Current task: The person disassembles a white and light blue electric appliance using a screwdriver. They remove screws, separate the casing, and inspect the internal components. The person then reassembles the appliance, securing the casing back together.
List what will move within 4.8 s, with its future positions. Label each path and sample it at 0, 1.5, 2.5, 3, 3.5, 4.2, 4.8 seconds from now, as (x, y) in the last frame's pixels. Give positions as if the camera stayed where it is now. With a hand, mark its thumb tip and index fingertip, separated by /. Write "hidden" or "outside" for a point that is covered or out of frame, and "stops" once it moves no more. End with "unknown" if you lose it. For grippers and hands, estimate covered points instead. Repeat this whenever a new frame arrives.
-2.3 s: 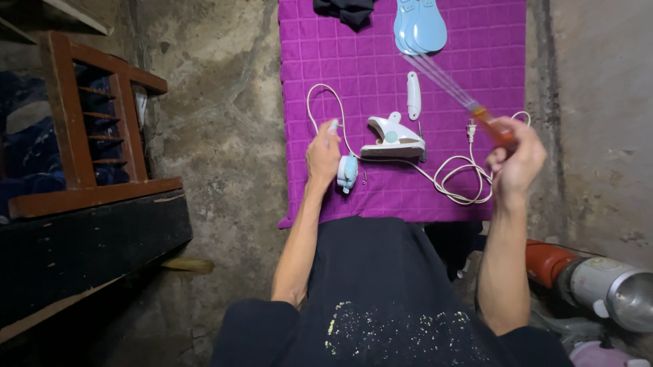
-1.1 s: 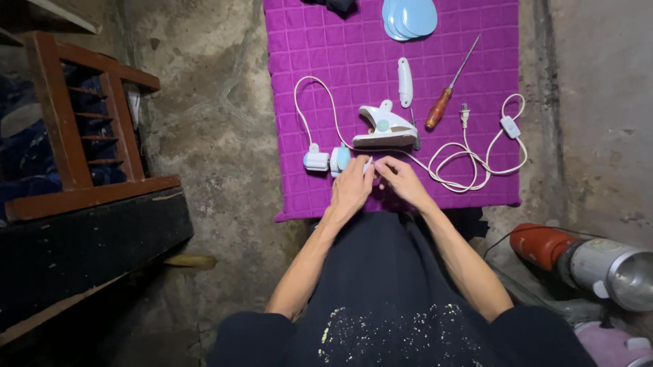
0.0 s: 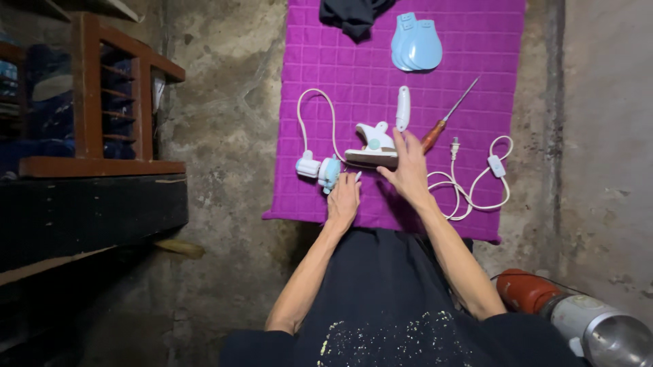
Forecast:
white fan clamp base: (373, 147) (352, 59) (351, 50) stops
white plastic arm half: (403, 108) (403, 108) (431, 79) (431, 84) (414, 84) stops
white plastic arm half: (356, 178) (352, 177) (387, 133) (409, 84) (392, 83) stops
white and light blue fan motor: (319, 170) (319, 170) (319, 170) (319, 170) (319, 170) (317, 151) (326, 144)
left hand: (360, 184)/(354, 174) (339, 56)/(337, 53) (387, 133)/(381, 114) (411, 83)/(400, 65) (406, 87)/(391, 77) (342, 158)/(324, 130) (310, 134)/(320, 121)
right hand: (383, 166)/(395, 134) (362, 65)/(370, 52) (425, 87)/(440, 80) (427, 89)/(440, 92) (444, 92)/(443, 95) (411, 245)/(389, 239) (315, 240)/(296, 233)

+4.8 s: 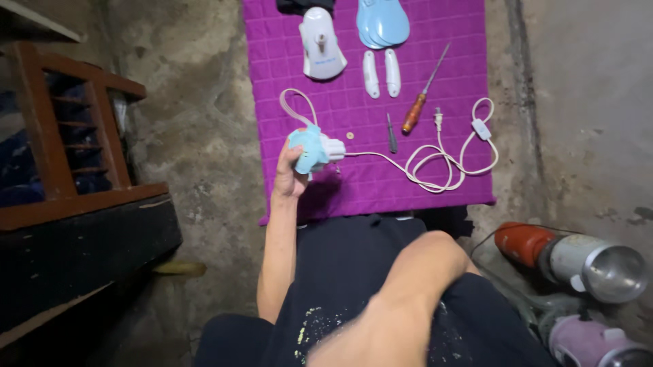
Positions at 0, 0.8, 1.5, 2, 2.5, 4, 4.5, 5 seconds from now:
white and light blue fan motor: (315, 150) (338, 129) (330, 135) (341, 138) (326, 144) (336, 139) (347, 130) (344, 137)
left hand: (298, 147)/(305, 130) (307, 123)/(326, 135) (302, 127)/(326, 122) (333, 157)/(325, 115) (294, 134)/(325, 122) (303, 125)/(335, 118) (319, 125)/(318, 123) (316, 128)/(314, 115)
right hand: (329, 265)/(309, 263) (357, 129)/(350, 147) (357, 148)/(348, 147) (362, 151)/(349, 143) (350, 177)/(339, 136) (364, 146)/(353, 145) (359, 156)/(353, 137) (352, 175)/(357, 138)

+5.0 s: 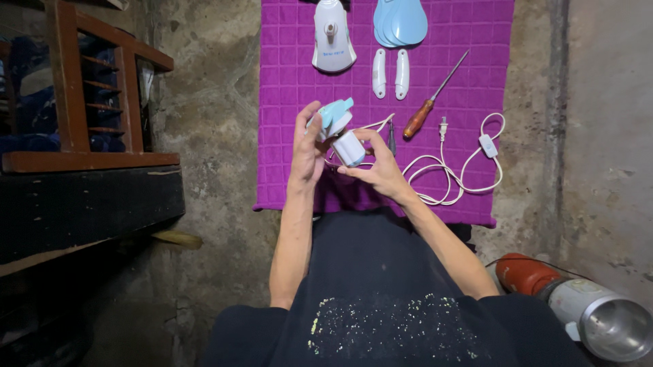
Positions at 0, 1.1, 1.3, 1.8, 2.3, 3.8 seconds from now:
white and light blue fan motor: (341, 133) (283, 119) (287, 119) (271, 125) (238, 117) (280, 104)
white power cord with switch and plug: (439, 178) (439, 178) (430, 173) (407, 173) (304, 92) (290, 133)
left hand: (312, 119)/(315, 106) (269, 111)/(295, 120) (274, 111)/(299, 118) (253, 117)/(286, 120) (224, 117)/(261, 105) (276, 113)/(282, 90)
right hand: (341, 171)/(352, 136) (412, 196)/(434, 157) (416, 198)/(440, 159) (420, 195)/(428, 157) (317, 80)/(311, 65) (298, 104)/(302, 85)

